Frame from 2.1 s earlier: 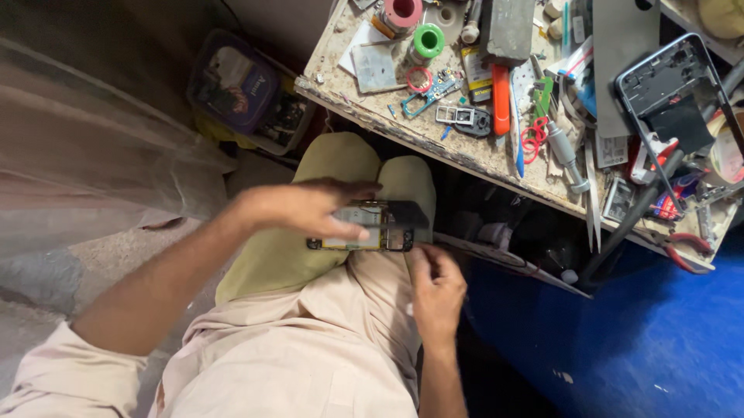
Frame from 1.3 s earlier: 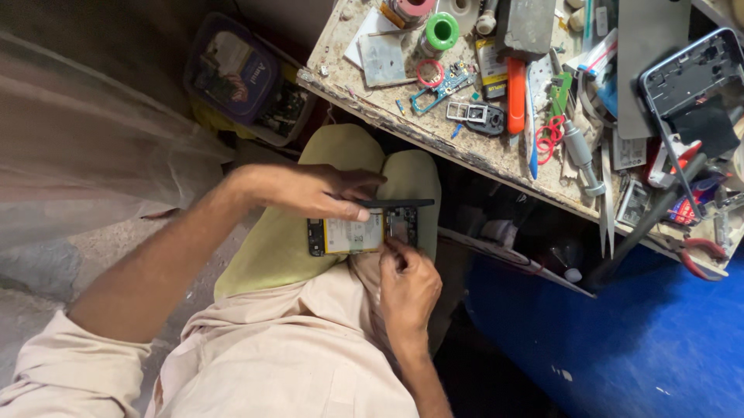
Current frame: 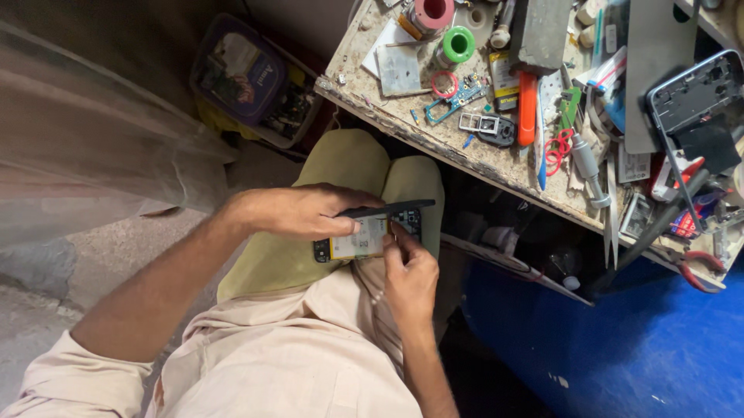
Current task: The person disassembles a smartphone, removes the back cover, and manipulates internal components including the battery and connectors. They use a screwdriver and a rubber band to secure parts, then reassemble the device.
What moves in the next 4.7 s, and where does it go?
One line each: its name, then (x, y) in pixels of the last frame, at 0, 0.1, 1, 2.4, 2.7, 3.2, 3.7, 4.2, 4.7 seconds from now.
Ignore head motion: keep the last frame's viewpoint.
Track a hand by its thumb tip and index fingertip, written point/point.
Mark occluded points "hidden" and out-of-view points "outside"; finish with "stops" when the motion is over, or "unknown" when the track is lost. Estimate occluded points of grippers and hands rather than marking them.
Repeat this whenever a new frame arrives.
smartphone with exposed battery: (367, 236) (368, 237) (369, 239) (365, 256) (365, 256) (365, 259) (367, 260) stops
black plastic phone inner frame cover: (379, 210) (379, 212) (376, 198) (368, 214) (364, 209) (363, 209) (367, 211) (369, 215) (380, 210)
left hand: (352, 230)/(380, 206) (351, 230)/(380, 206) (352, 223)/(368, 209) (340, 217)/(351, 207) (336, 210)/(346, 188) (330, 209)/(356, 179) (322, 207)/(356, 183) (329, 209)/(361, 189) (338, 214)/(380, 187)
right hand: (391, 237)/(395, 224) (390, 237)/(394, 222) (407, 233)/(423, 223) (393, 250)/(396, 233) (397, 249)/(395, 236) (395, 251)/(402, 236) (396, 254)/(395, 242) (395, 257)/(395, 242) (401, 261)/(401, 245)

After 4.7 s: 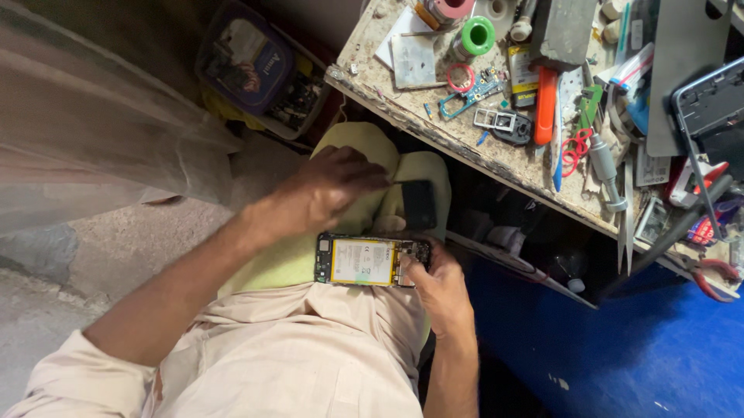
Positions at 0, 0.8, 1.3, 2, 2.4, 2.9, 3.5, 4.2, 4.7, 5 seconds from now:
left hand: (342, 210)/(385, 183) (377, 262)/(392, 254) (376, 259)/(395, 253) (375, 259)/(395, 256) (373, 258)/(390, 257) (378, 262)/(394, 260) (379, 257)/(405, 240) (382, 255)/(405, 238) (384, 258)/(406, 238) (386, 263)/(407, 239)

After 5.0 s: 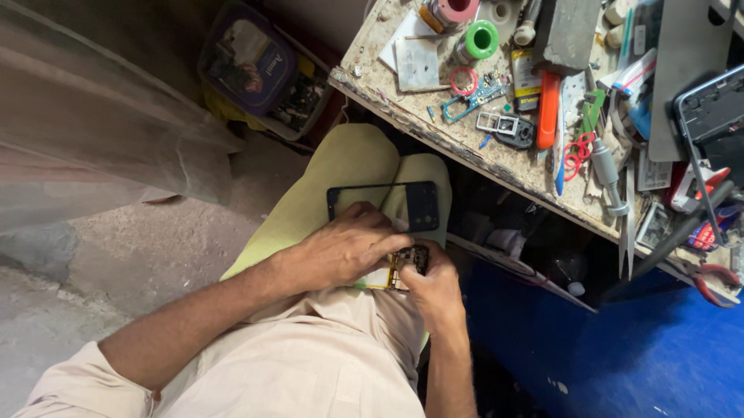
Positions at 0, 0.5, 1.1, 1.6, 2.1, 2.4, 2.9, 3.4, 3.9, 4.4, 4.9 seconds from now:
smartphone with exposed battery: (379, 275) (379, 276) (380, 275) (384, 268) (385, 269) (385, 269) (386, 266) (374, 264) (368, 264) stops
left hand: (387, 265)/(408, 242) (387, 265)/(408, 243) (375, 270)/(393, 259) (370, 288)/(386, 279) (365, 287)/(394, 280) (369, 288)/(382, 278) (372, 293)/(396, 279) (359, 274)/(369, 254) (360, 212)/(371, 169) stops

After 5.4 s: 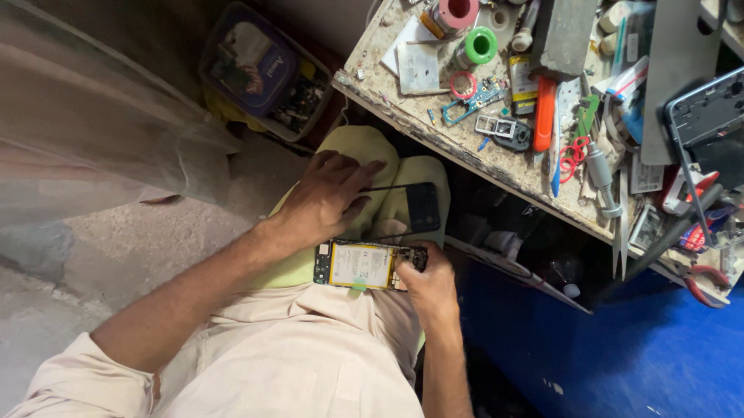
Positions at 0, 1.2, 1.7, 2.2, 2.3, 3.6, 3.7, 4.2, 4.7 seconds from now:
black plastic phone inner frame cover: (382, 212) (383, 256) (370, 263) (369, 267) (368, 266) (378, 277) (379, 273) (371, 276) (373, 269)
left hand: (362, 208)/(380, 163) (352, 276)/(383, 257) (339, 312)/(371, 295) (335, 305)/(356, 247) (336, 301)/(354, 242) (389, 272)/(384, 265) (388, 265)/(386, 257) (398, 268)/(397, 261) (368, 259)/(380, 256)
right hand: (401, 261)/(407, 247) (451, 263)/(444, 248) (423, 273)/(434, 252) (423, 276)/(432, 262) (421, 273)/(428, 260) (409, 290)/(408, 278) (405, 289)/(404, 276) (394, 299)/(396, 285) (424, 288)/(422, 275)

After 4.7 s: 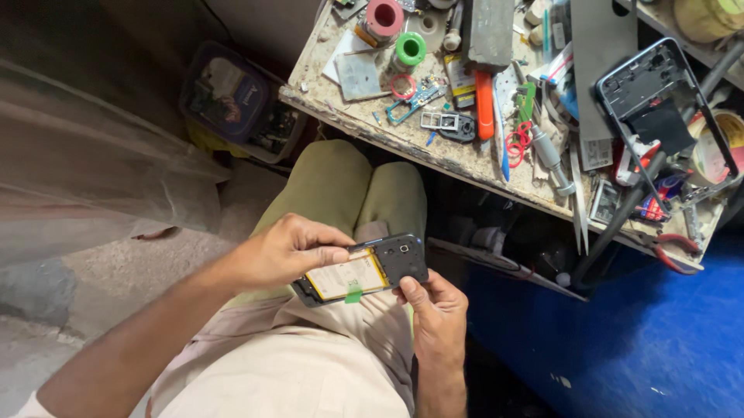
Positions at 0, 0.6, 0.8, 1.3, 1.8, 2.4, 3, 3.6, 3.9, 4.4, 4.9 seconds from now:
smartphone with exposed battery: (359, 272) (374, 249) (377, 236) (389, 238) (366, 272) (365, 288) (355, 322) (346, 290) (348, 298) (347, 284) (358, 267)
black plastic phone inner frame cover: (359, 272) (374, 249) (377, 236) (389, 238) (366, 272) (365, 288) (358, 320) (346, 290) (348, 293) (347, 281) (361, 269)
left hand: (345, 258)/(359, 256) (348, 236)/(365, 235) (351, 226)/(367, 222) (340, 283)/(355, 278) (331, 274)/(349, 281) (336, 296)/(349, 286) (345, 307)/(357, 299) (323, 230)/(343, 223) (348, 295)/(351, 283) (329, 284)/(331, 265) (351, 274)/(355, 255)
right hand: (407, 283)/(405, 271) (382, 283)/(372, 280) (361, 300)/(352, 290) (371, 298)/(359, 292) (378, 311)/(370, 292) (409, 283)/(399, 276) (387, 321)/(381, 308) (371, 302)/(366, 294) (360, 309)/(366, 300) (389, 313)/(395, 297) (381, 287)/(387, 267)

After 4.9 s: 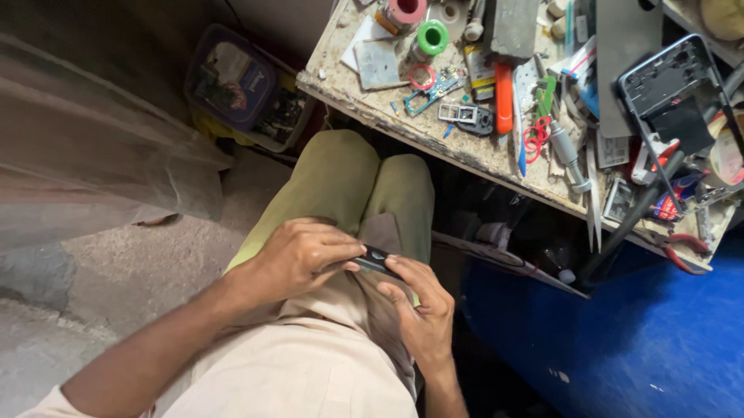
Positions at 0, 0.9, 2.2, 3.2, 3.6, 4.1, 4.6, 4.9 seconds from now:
smartphone with exposed battery: (363, 262) (383, 267) (350, 279) (360, 265) (342, 290) (350, 250) stops
black plastic phone inner frame cover: (365, 265) (385, 269) (350, 279) (360, 272) hidden hidden hidden hidden
left hand: (356, 270)/(360, 250) (371, 275)/(379, 259) (311, 230)/(341, 236) (323, 281)/(321, 259) (347, 283)/(368, 271) (344, 238)/(349, 218) (346, 245)/(339, 189) (346, 246)/(338, 190)
right hand: (384, 283)/(392, 263) (391, 281)/(397, 263) (363, 291)/(368, 278) (407, 283)/(405, 263) (402, 285)/(398, 262) (367, 283)/(387, 250) (366, 284)/(381, 254) (367, 284)/(381, 253)

